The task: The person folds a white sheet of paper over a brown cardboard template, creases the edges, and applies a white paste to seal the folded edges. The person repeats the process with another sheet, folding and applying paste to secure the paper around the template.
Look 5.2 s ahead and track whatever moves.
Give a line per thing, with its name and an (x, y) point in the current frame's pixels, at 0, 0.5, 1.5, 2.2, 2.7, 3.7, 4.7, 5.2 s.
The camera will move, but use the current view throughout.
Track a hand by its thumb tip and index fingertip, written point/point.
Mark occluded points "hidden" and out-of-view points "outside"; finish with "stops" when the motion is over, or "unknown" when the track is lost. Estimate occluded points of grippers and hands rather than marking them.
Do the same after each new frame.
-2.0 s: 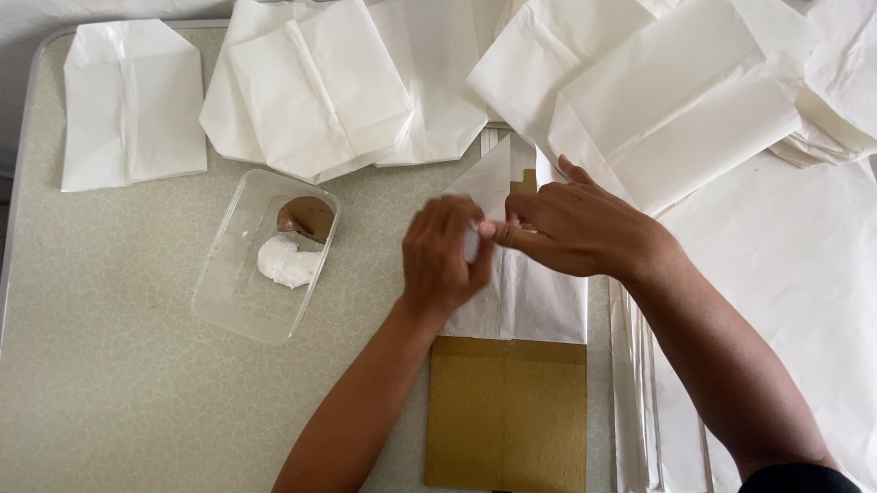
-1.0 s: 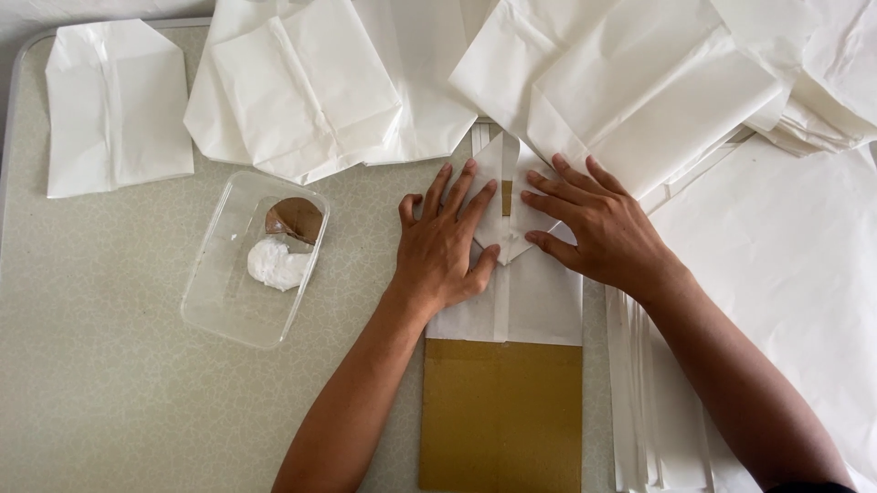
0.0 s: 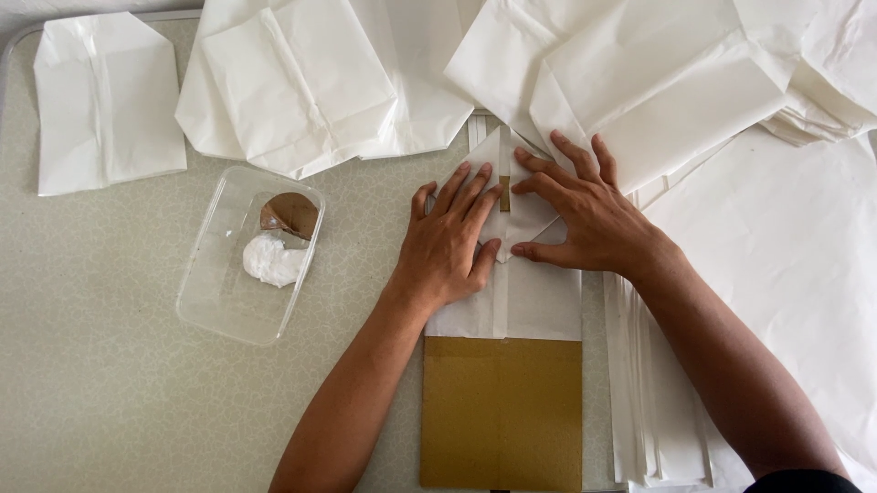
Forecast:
white paper sheet wrapped as a sleeve: (504, 253) (506, 255) (506, 254) (509, 257) (510, 258) (536, 240) (509, 254) (507, 258)
small brown paste spreader: (289, 215) (289, 215) (289, 215) (289, 215) (289, 215) (236, 227) (548, 194) (533, 225)
folded white paper bag: (655, 85) (653, 84) (654, 82) (661, 93) (666, 103) stops
left hand: (496, 244)/(500, 190) (490, 252)/(507, 194) (492, 250)/(519, 206) (509, 252)/(504, 180) (507, 255)/(510, 202) (522, 235)/(536, 207) (508, 258)/(506, 175) (491, 231)/(503, 219)
right hand: (515, 255)/(516, 192) (516, 258)/(514, 178) (527, 169)/(522, 153) (498, 231)/(511, 146) (482, 209)/(477, 133) (261, 231)/(260, 218) (563, 189)/(555, 159) (551, 218)/(533, 195)

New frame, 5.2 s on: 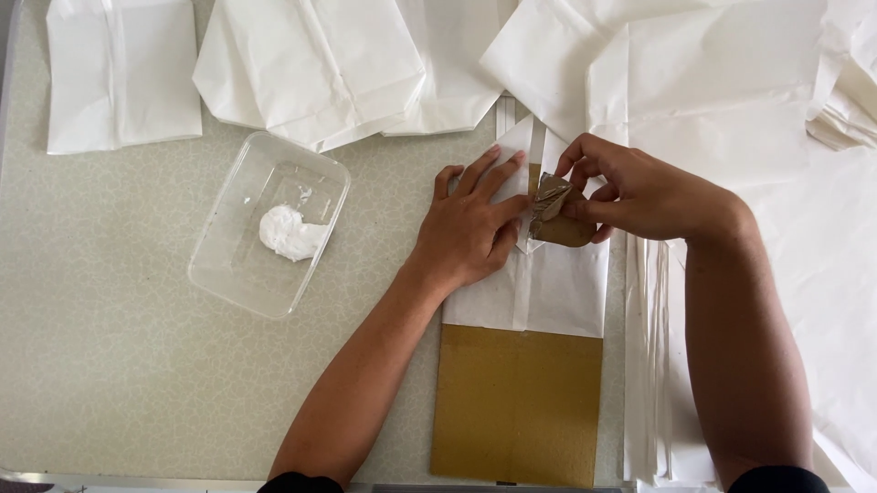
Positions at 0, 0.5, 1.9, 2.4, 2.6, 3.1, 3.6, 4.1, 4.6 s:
small brown paste spreader: (559, 214) (553, 227) (554, 226) (545, 230) (555, 221) (550, 225) (553, 209) (547, 265) (545, 245)
right hand: (579, 207)/(561, 182) (560, 231)/(561, 199) (567, 230)/(568, 192) (554, 233)/(552, 202) (567, 225)/(572, 189) (553, 232)/(563, 193) (573, 221)/(560, 191) (559, 266)/(552, 269) (550, 250)/(551, 248)

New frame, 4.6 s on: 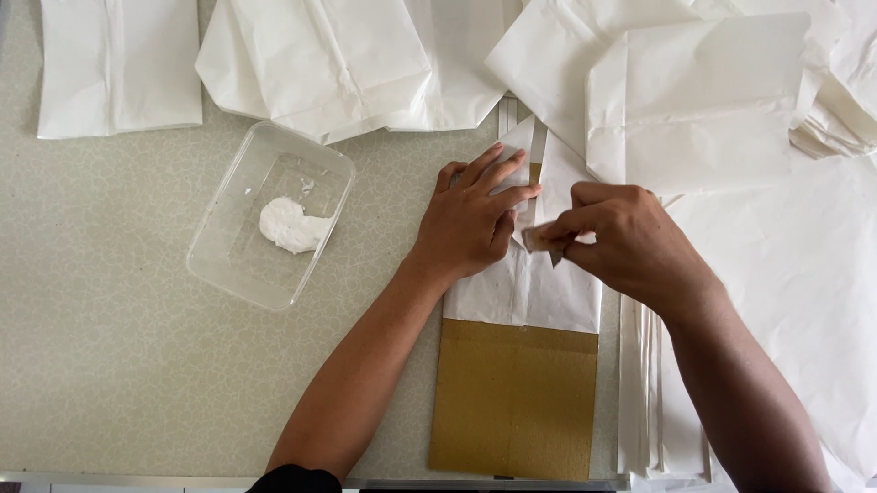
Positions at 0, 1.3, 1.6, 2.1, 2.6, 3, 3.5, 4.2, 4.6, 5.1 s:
white paper sheet wrapped as a sleeve: (526, 244) (545, 234) (533, 260) stops
brown cardboard template: (518, 364) (518, 364) (518, 364) (520, 382) (518, 387) (520, 386) stops
small brown paste spreader: (544, 242) (306, 168) (317, 182) stops
left hand: (509, 213)/(536, 195) (536, 233)/(548, 184) (506, 210)/(513, 168) (519, 218)/(525, 217) (497, 208)/(520, 181) (497, 209)/(513, 176) (502, 207)/(502, 160) (511, 207)/(518, 165) (517, 203)/(516, 184) (516, 204)/(521, 201)
right hand: (551, 246)/(552, 244) (309, 177)/(299, 169) (408, 176)/(434, 180) (562, 152)/(569, 146) (545, 188)/(562, 153) (561, 173)/(560, 151) (557, 171)/(558, 148) (556, 177)/(557, 162) (566, 187)/(554, 181) (566, 254)/(538, 206)

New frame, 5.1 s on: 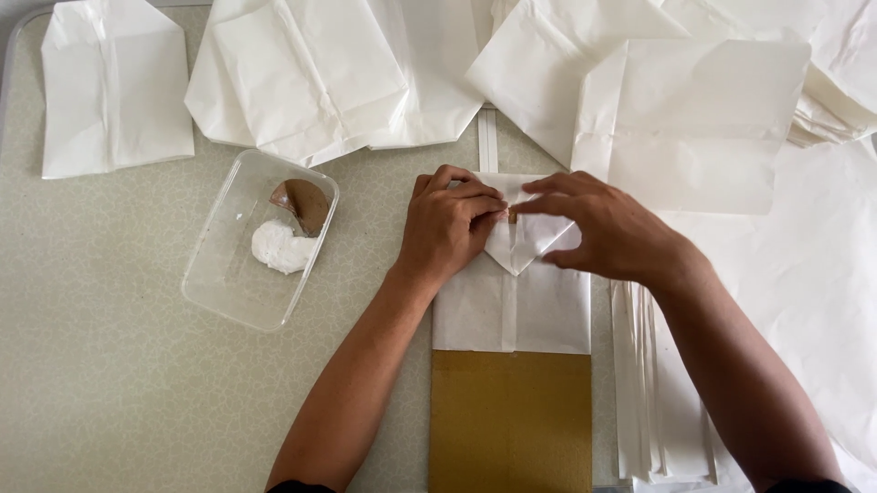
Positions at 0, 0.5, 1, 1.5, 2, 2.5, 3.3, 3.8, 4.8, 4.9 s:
left hand: (498, 212)/(503, 209) (487, 217)/(506, 211) (483, 217)/(503, 210) (498, 251)/(500, 236) (501, 244)/(500, 240) (507, 228)/(500, 225) (509, 216)/(506, 210) stops
right hand: (549, 259)/(518, 213) (538, 258)/(524, 252) (541, 233)/(536, 227) (538, 251)/(537, 253) (539, 229)/(542, 227) (535, 224)/(540, 226) (538, 214)/(542, 217) (528, 204)/(539, 205) (532, 231)/(532, 199) (531, 224)/(531, 199)

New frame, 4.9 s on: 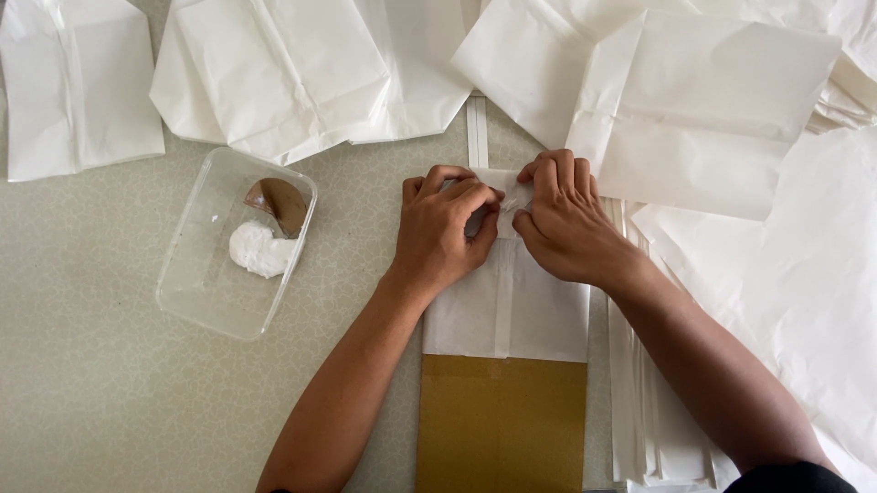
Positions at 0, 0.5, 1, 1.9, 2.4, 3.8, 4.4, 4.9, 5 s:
left hand: (495, 214)/(497, 209) (497, 216)/(495, 208) (487, 217)/(485, 209) (481, 218)/(485, 212) (465, 220)/(493, 206) (460, 239)/(495, 203) (461, 231)/(476, 197) (465, 216)/(472, 205) (466, 216)/(472, 205)
right hand: (525, 220)/(525, 194) (510, 204)/(524, 187) (512, 196)/(517, 187) (500, 193)/(513, 185) (506, 207)/(508, 187) (520, 230)/(509, 187) (518, 246)/(495, 210) (510, 258)/(487, 214) (511, 258)/(486, 214)

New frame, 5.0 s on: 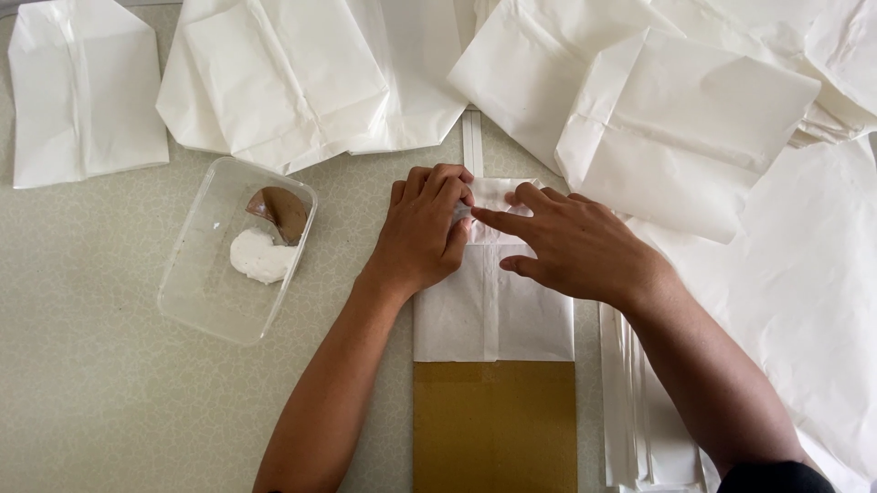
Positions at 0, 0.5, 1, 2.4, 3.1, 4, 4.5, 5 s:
left hand: (462, 225)/(467, 214) (464, 221)/(472, 206) (467, 220)/(475, 206) (460, 222)/(472, 203) (456, 212)/(476, 210) (464, 224)/(474, 213) (464, 224)/(474, 215) (481, 264)/(481, 219)
right hand: (505, 265)/(480, 223) (505, 266)/(485, 216) (502, 262)/(489, 215) (505, 261)/(494, 214) (502, 263)/(494, 209) (503, 264)/(500, 219) (512, 260)/(505, 218) (519, 264)/(504, 210)

